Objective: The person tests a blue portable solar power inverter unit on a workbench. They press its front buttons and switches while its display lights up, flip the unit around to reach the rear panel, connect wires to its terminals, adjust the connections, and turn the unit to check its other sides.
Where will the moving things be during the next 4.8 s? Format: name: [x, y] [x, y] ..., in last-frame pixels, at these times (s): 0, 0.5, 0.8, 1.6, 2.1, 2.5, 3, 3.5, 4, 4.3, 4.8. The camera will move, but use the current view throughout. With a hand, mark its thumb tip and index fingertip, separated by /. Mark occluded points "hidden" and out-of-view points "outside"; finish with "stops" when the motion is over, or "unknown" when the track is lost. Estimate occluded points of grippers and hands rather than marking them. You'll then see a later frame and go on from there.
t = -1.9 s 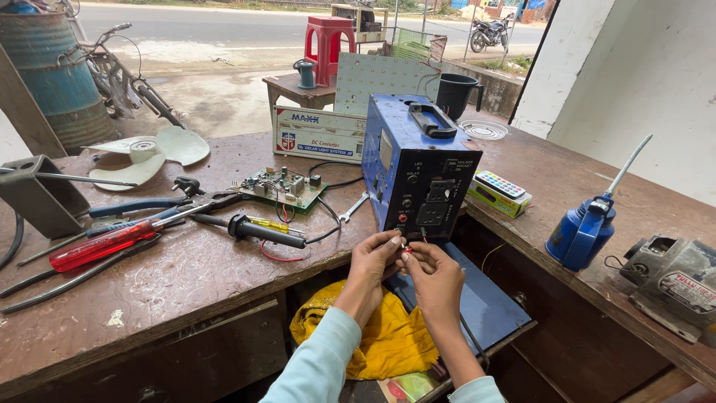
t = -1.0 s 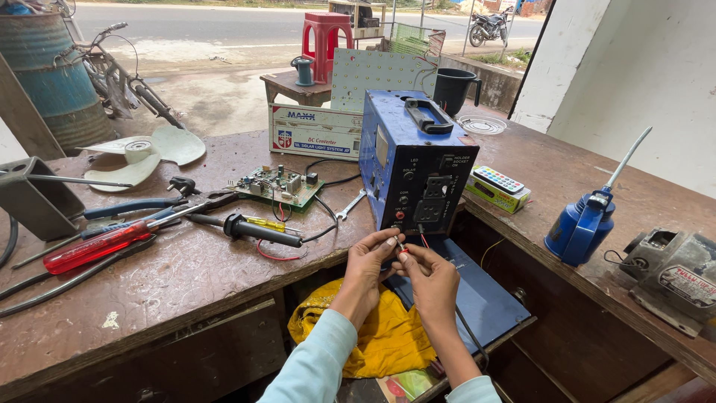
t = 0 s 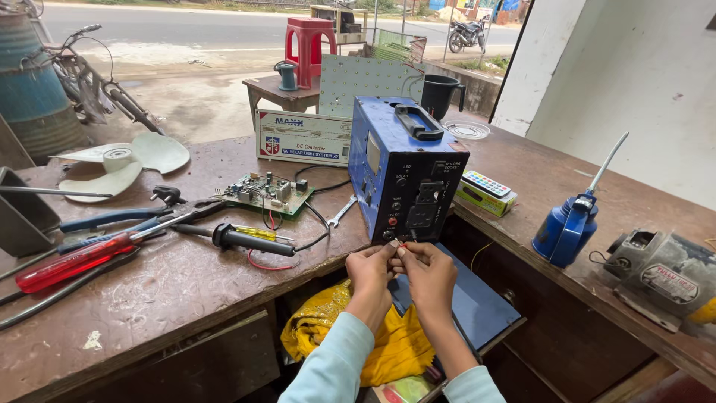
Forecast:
left hand: [399, 231]/[400, 239] [389, 226]/[391, 234] [365, 233]/[387, 233] [383, 226]/[393, 234] [385, 222]/[399, 230] [387, 223]/[391, 226] [384, 222]/[387, 235] [387, 223]/[400, 229] [384, 223]/[392, 227] [388, 223]/[398, 230] [402, 222]/[438, 183]
right hand: [403, 249]/[403, 247] [395, 244]/[395, 242] [392, 239]/[391, 240] [391, 232]/[392, 247] [391, 231]/[397, 242] [391, 242]/[402, 246] [395, 235]/[393, 255] [395, 232]/[399, 245] [393, 246]/[396, 245] [390, 235]/[399, 245] [389, 233]/[390, 248]

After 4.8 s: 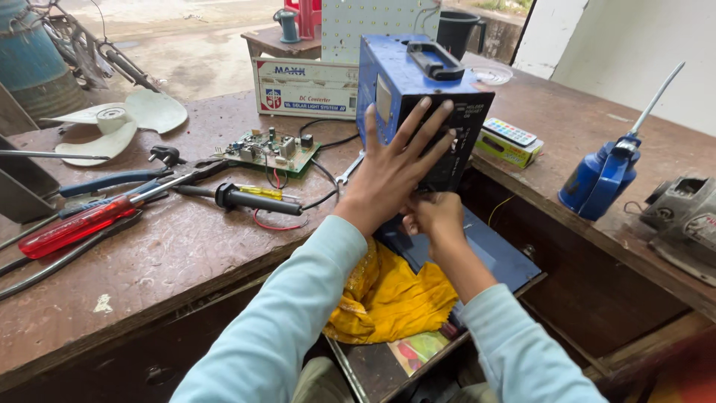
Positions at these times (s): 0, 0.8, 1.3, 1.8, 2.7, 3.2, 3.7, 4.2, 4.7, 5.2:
left hand: [416, 176]/[456, 130] [417, 181]/[417, 122] [417, 183]/[382, 102] [417, 183]/[383, 106] [398, 160]/[382, 111] [402, 161]/[383, 110] [409, 190]/[379, 114] [407, 193]/[375, 133] [405, 191]/[372, 130] [405, 188]/[367, 127]
right hand: [402, 189]/[403, 204] [408, 201]/[412, 198] [413, 192]/[403, 210] [398, 197]/[409, 195] [397, 197]/[406, 209] [390, 211]/[400, 216] [401, 203]/[409, 213] [401, 200]/[407, 209] [401, 199]/[393, 215] [408, 200]/[393, 212]

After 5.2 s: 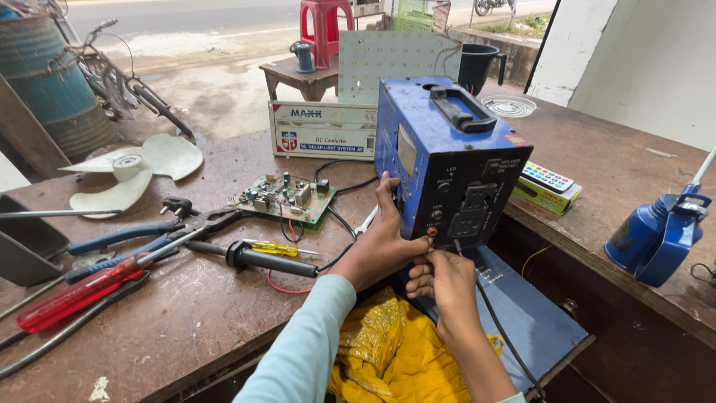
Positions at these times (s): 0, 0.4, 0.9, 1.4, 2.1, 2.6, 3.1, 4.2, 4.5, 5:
right hand: [432, 249]/[416, 262] [454, 253]/[445, 254] [465, 239]/[467, 236] [463, 188]/[490, 130] [463, 210]/[490, 133] [466, 214]/[491, 132] [467, 214]/[493, 133] [467, 210]/[492, 132] [491, 173]/[493, 134] [493, 171]/[492, 132]

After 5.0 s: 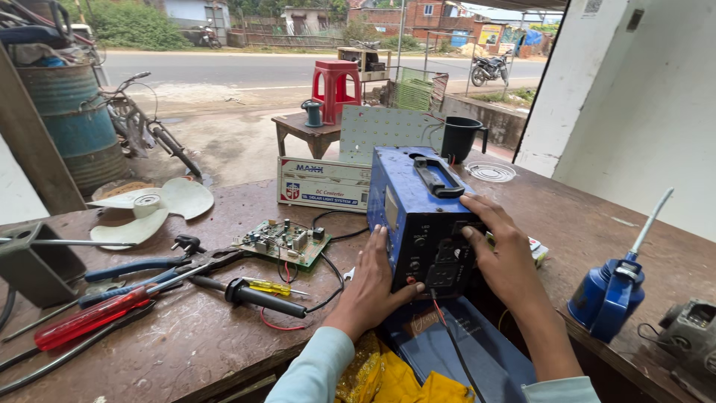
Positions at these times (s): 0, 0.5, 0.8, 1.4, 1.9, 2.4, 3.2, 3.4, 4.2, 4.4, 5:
left hand: [422, 288]/[380, 227] [420, 288]/[380, 228] [421, 289]/[380, 227] [422, 288]/[380, 227] [422, 288]/[380, 228] [423, 289]/[380, 228] [432, 309]/[395, 235] [432, 310]/[393, 241] [414, 273]/[393, 236] [394, 252]/[357, 220] [429, 300]/[402, 218]
right hand: [465, 230]/[464, 198] [459, 232]/[463, 196] [462, 224]/[461, 197] [463, 229]/[464, 198] [464, 233]/[466, 197] [464, 226]/[464, 199] [416, 241]/[474, 196] [413, 249]/[476, 184] [400, 215]/[439, 174] [408, 224]/[436, 179] [437, 227]/[440, 167]

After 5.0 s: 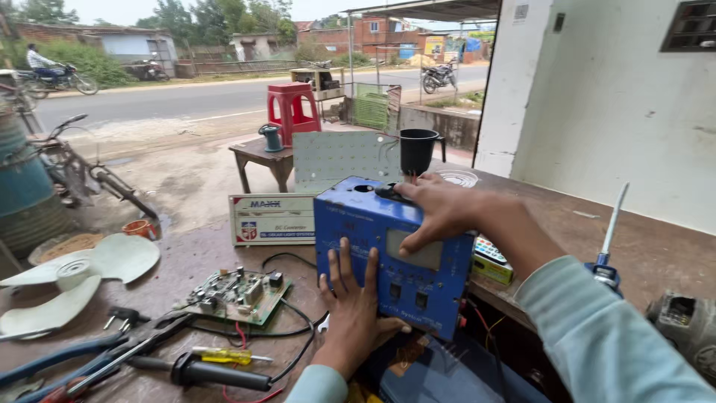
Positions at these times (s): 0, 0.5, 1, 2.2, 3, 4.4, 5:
left hand: [410, 330]/[370, 246] [396, 294]/[376, 244] [396, 288]/[372, 242] [396, 288]/[349, 237] [396, 287]/[348, 240] [398, 295]/[348, 245] [400, 294]/[349, 245]
right hand: [407, 253]/[402, 187] [392, 268]/[412, 204] [393, 298]/[412, 215] [411, 303]/[412, 218] [413, 307]/[413, 224] [408, 308]/[411, 234] [407, 306]/[413, 233]

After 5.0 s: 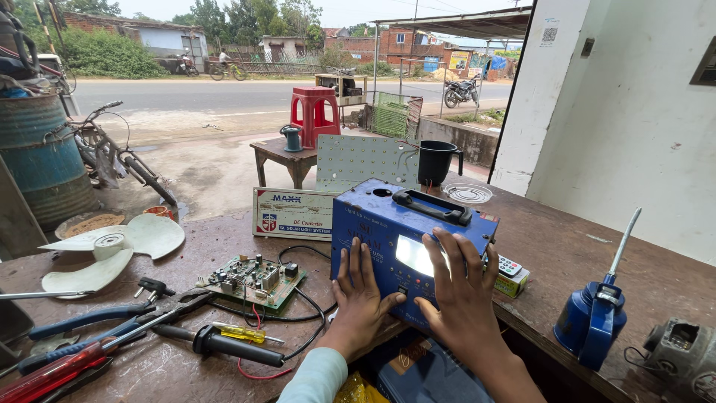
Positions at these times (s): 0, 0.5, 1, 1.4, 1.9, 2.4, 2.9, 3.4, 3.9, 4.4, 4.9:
blue portable solar inverter: [411, 253] [412, 250] [413, 251] [413, 252] [413, 251] [413, 251] [411, 254] [417, 254] [422, 270] [427, 273] [405, 266]
right hand: [414, 306]/[426, 237] [415, 309]/[428, 238] [414, 309]/[426, 238] [414, 309]/[426, 239] [414, 308]/[426, 238] [414, 297]/[429, 237] [450, 230]/[466, 197] [481, 232]/[481, 232] [504, 253]/[478, 252] [474, 267]/[464, 266] [421, 254]/[419, 267]

